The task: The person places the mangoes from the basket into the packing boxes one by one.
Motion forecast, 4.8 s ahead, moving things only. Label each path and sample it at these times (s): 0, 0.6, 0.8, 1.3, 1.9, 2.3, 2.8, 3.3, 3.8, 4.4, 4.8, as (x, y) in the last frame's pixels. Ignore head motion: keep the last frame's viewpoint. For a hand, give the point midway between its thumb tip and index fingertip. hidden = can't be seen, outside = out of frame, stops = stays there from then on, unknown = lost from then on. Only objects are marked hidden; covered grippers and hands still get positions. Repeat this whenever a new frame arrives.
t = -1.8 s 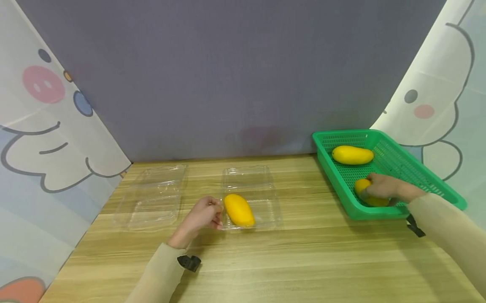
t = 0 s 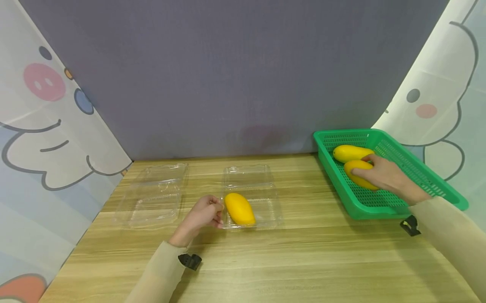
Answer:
yellow mango: (361, 175) (356, 170) (353, 169) (349, 167) (340, 166) (332, 167) (323, 169) (316, 172) (309, 178) (300, 183) (295, 186)
right hand: (363, 165) (359, 160) (357, 159) (350, 157) (340, 157) (332, 158) (321, 160) (313, 164) (306, 171) (298, 176) (294, 180)

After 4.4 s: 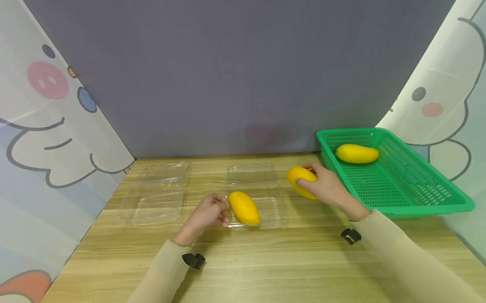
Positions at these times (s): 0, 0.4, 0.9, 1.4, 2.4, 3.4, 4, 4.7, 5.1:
yellow mango: (304, 183) (298, 186) (292, 187) (285, 189) (271, 191) (262, 194) (261, 197) (264, 201) (266, 203)
right hand: (302, 175) (297, 179) (291, 181) (283, 182) (267, 186) (258, 192) (258, 194) (262, 200) (261, 203)

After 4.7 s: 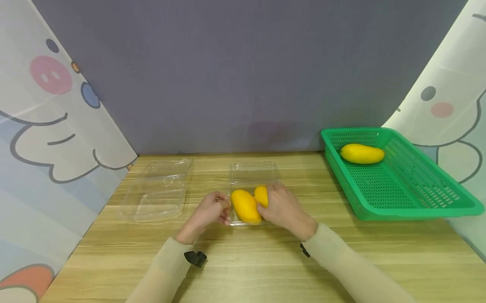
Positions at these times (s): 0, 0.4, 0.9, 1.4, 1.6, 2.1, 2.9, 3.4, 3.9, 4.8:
clear plastic clamshell box: (258, 200) (258, 200) (258, 200) (258, 200) (258, 200) (258, 200) (258, 200) (257, 196) (257, 192) (256, 190)
right hand: (264, 199) (263, 203) (269, 189) (275, 180) (277, 178) (280, 177) (280, 179) (280, 175) (280, 169) (283, 156)

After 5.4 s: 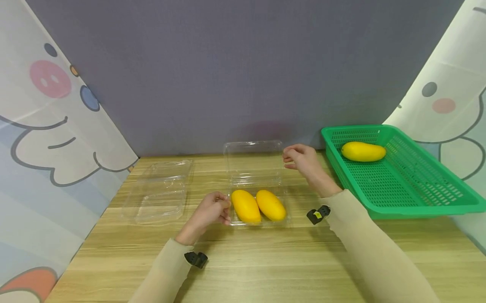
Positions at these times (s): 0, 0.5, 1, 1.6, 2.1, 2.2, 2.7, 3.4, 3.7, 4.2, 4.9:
clear plastic clamshell box: (257, 190) (257, 192) (257, 194) (257, 197) (257, 201) stops
right hand: (286, 150) (287, 151) (288, 157) (289, 174) (290, 186) (290, 188) (290, 198) (289, 204) (289, 205) (289, 207) (293, 219)

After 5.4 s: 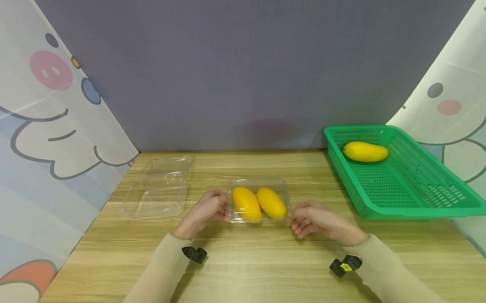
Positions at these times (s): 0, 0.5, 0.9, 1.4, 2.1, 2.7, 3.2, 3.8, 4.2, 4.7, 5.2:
yellow mango: (272, 203) (272, 203) (272, 203) (272, 203) (271, 198) (272, 194) (274, 190) (274, 187) stops
clear plastic clamshell box: (260, 201) (259, 201) (260, 201) (260, 201) (258, 195) (260, 192) (262, 188) (262, 185) (262, 185) stops
yellow mango: (247, 204) (247, 204) (247, 204) (247, 204) (246, 199) (249, 196) (250, 192) (251, 189) (251, 189) (252, 188) (255, 187)
left hand: (228, 202) (228, 202) (228, 202) (228, 202) (229, 200) (233, 200) (235, 198) (235, 196) stops
right hand: (291, 224) (290, 226) (291, 225) (291, 225) (288, 217) (289, 212) (291, 209) (290, 205) (291, 204) (292, 202) (291, 182)

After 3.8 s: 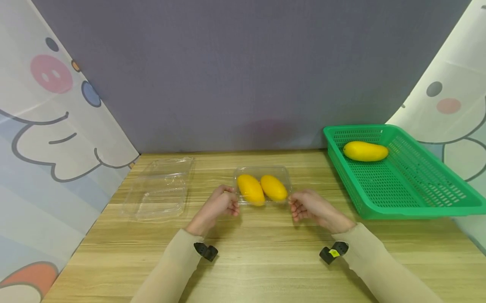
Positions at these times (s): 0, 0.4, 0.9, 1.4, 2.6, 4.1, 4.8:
yellow mango: (274, 188) (275, 187) (275, 187) (277, 187) hidden (285, 183) (288, 180)
clear plastic clamshell box: (262, 186) (262, 186) (264, 185) (266, 185) (273, 184) (278, 181) (281, 178)
yellow mango: (251, 190) (251, 190) (252, 189) (255, 188) hidden (267, 185) (270, 182)
left hand: (235, 197) (235, 197) (236, 197) (238, 196) (247, 196) (200, 188) (163, 184)
right hand: (290, 206) (291, 205) (292, 203) (291, 183) unknown

